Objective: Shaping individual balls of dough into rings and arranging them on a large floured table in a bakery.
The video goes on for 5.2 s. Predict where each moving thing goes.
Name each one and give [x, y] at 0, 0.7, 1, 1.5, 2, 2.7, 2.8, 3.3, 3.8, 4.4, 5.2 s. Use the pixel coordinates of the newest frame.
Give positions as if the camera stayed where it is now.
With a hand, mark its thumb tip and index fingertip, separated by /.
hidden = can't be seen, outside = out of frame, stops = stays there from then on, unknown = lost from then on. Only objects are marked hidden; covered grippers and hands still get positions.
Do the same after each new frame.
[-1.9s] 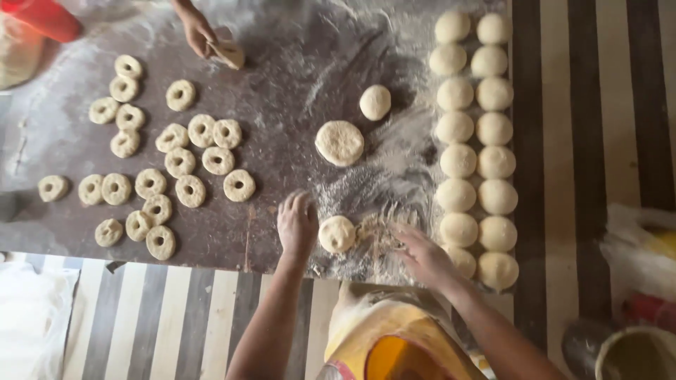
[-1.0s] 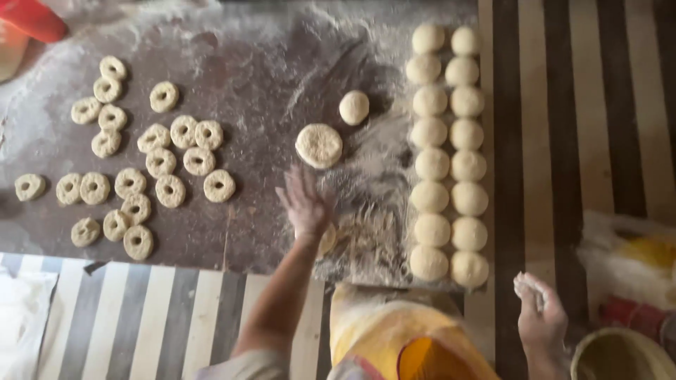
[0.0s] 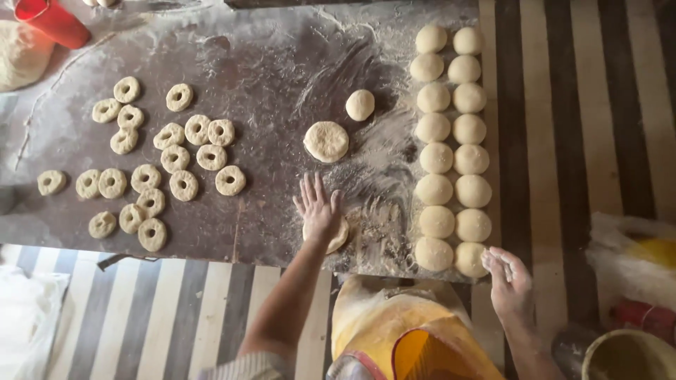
flattened dough piece: [328, 233] [306, 229] [289, 196] [303, 203] [297, 213] [296, 210] [302, 206] [310, 204] [305, 208] [280, 200] [295, 220]
left hand: [340, 191]/[319, 174] [298, 230]/[292, 226] [299, 209]/[297, 202] [253, 196]/[251, 189] [249, 203]/[247, 195] [248, 202]/[246, 194] [248, 202]/[247, 194] [250, 198]/[248, 190] [249, 201]/[248, 192] [263, 200]/[277, 197] [286, 184]/[280, 163]
right hand: [492, 262]/[492, 252] [334, 215]/[355, 188] [329, 223]/[324, 206] [275, 189]/[287, 166] [277, 193]/[288, 166] [274, 206]/[287, 174] [281, 205]/[293, 174] [269, 215]/[273, 188] [278, 207]/[288, 179] [289, 205]/[294, 204] [344, 205]/[368, 185]

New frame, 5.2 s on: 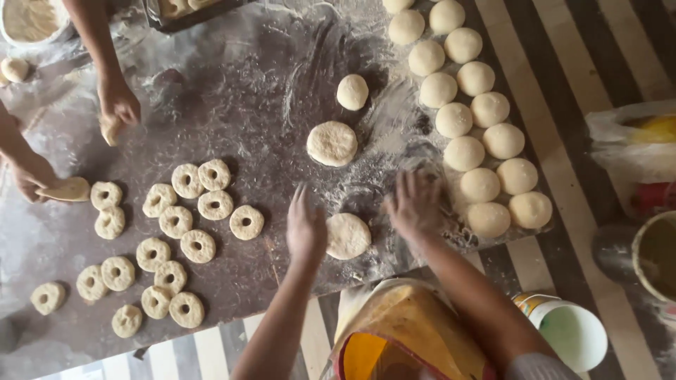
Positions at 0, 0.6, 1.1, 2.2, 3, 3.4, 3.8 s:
flattened dough piece: [345, 236] [346, 238] [337, 234] [348, 238] [345, 234] [352, 234] [332, 140]
left hand: [321, 203]/[303, 184] [371, 188]/[349, 161] [382, 205]/[363, 178] [355, 183]/[329, 156] [331, 224]/[311, 202] [346, 232]/[341, 221] [328, 145]/[323, 130]
right hand: [383, 200]/[398, 170] [398, 190]/[406, 167] stops

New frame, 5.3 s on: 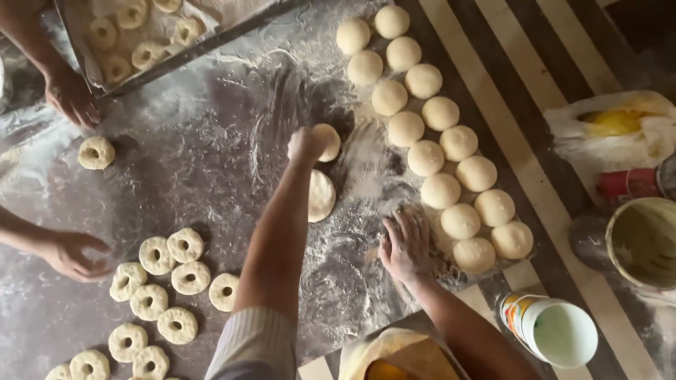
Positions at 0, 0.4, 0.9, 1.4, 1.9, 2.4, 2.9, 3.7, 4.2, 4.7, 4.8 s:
round dough piece: [324, 142] [360, 240] [380, 259] [365, 282] [361, 291] [368, 284] [368, 281] [389, 265] [389, 268] [408, 272] [408, 273]
left hand: [325, 134]/[308, 133] [364, 251]/[367, 238] [375, 258]/[363, 247] [286, 293]/[277, 283] [281, 304]/[274, 293] [281, 299]/[274, 288] [283, 295]/[276, 284] [380, 268]/[373, 263] [367, 265]/[357, 257] [396, 224]/[368, 203] [401, 223]/[372, 203]
right hand: [383, 238]/[387, 218] [385, 241]/[389, 221] [418, 247]/[415, 235] [342, 254]/[341, 243] [327, 253]/[332, 219] [338, 261]/[338, 228] [336, 263]/[341, 227] [404, 265]/[405, 259] [415, 277]/[406, 252] [512, 245]/[505, 225] [554, 244]/[547, 227]

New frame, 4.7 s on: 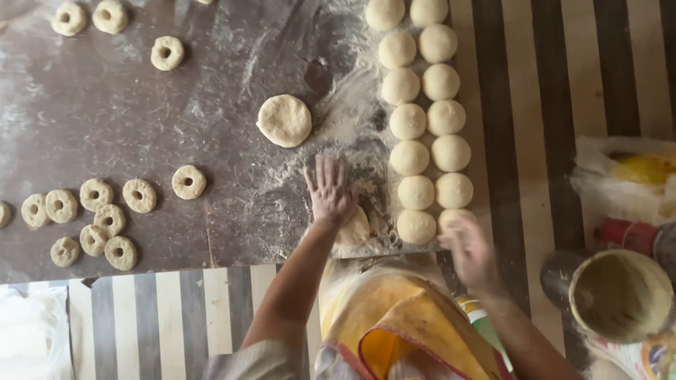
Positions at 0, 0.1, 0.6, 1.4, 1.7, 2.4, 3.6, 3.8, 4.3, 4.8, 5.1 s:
round dough piece: [350, 226] [350, 228] [345, 237] [328, 225] [329, 233] [334, 230] [310, 228] [314, 240] [314, 240] [307, 237] [303, 233]
left hand: [357, 181]/[340, 153] [362, 182]/[344, 155] [373, 178]/[352, 149] [372, 189]/[352, 160] [364, 188]/[343, 160] [329, 220]/[325, 212] [292, 184]/[260, 169] [295, 185]/[266, 168] [318, 182]/[293, 158] [340, 185]/[321, 159] [327, 179]/[304, 155]
right hand: [452, 235]/[454, 215] [493, 249]/[495, 233] [501, 284]/[506, 270] [493, 272]/[491, 269] [489, 269]/[486, 270] [470, 267]/[473, 263] [466, 277]/[468, 272] [472, 278]/[474, 275] [469, 270]/[474, 264] [466, 286]/[470, 280] [468, 262]/[468, 260]

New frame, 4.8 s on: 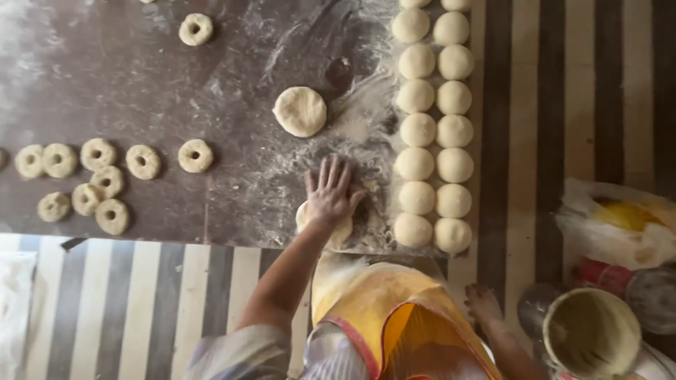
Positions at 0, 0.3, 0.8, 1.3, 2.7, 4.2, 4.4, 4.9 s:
round dough piece: [322, 224] [321, 219] [312, 206] [334, 228] [300, 219] [305, 219] [317, 209] [311, 213]
left hand: [359, 178]/[343, 149] [348, 170]/[328, 142] [354, 191]/[338, 160] [327, 225]/[319, 216] [234, 195]/[232, 184] [245, 191]/[241, 181] stops
right hand: [458, 296]/[462, 291] [462, 274]/[461, 271] [467, 256]/[463, 257] [459, 253]/[460, 245] [287, 178]/[306, 149] [284, 197]/[291, 160] [295, 192]/[307, 157] [323, 204]/[329, 180]

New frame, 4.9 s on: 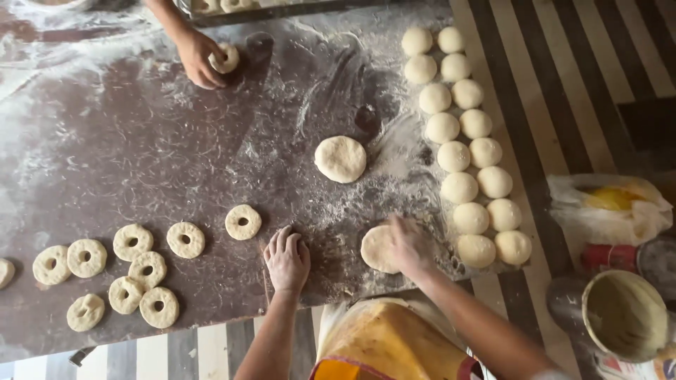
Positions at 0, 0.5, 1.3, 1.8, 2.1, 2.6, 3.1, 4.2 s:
round dough piece: [384, 248] [374, 239] [350, 153] [355, 151] [357, 154] [351, 154] [348, 145] [355, 148]
left hand: [301, 242]/[297, 233] [334, 226]/[336, 222] [347, 149]/[347, 141] [332, 131]/[324, 119] [368, 119]/[347, 98] [390, 106]/[372, 84] [387, 136]/[369, 106] [389, 112]/[376, 87]
right hand: [390, 237]/[393, 212] [384, 219]/[381, 214] [409, 174]/[411, 168] [409, 183]/[411, 172] [408, 183]/[411, 172] [410, 178]/[415, 164] [409, 174]/[412, 162] [412, 171]/[414, 157]

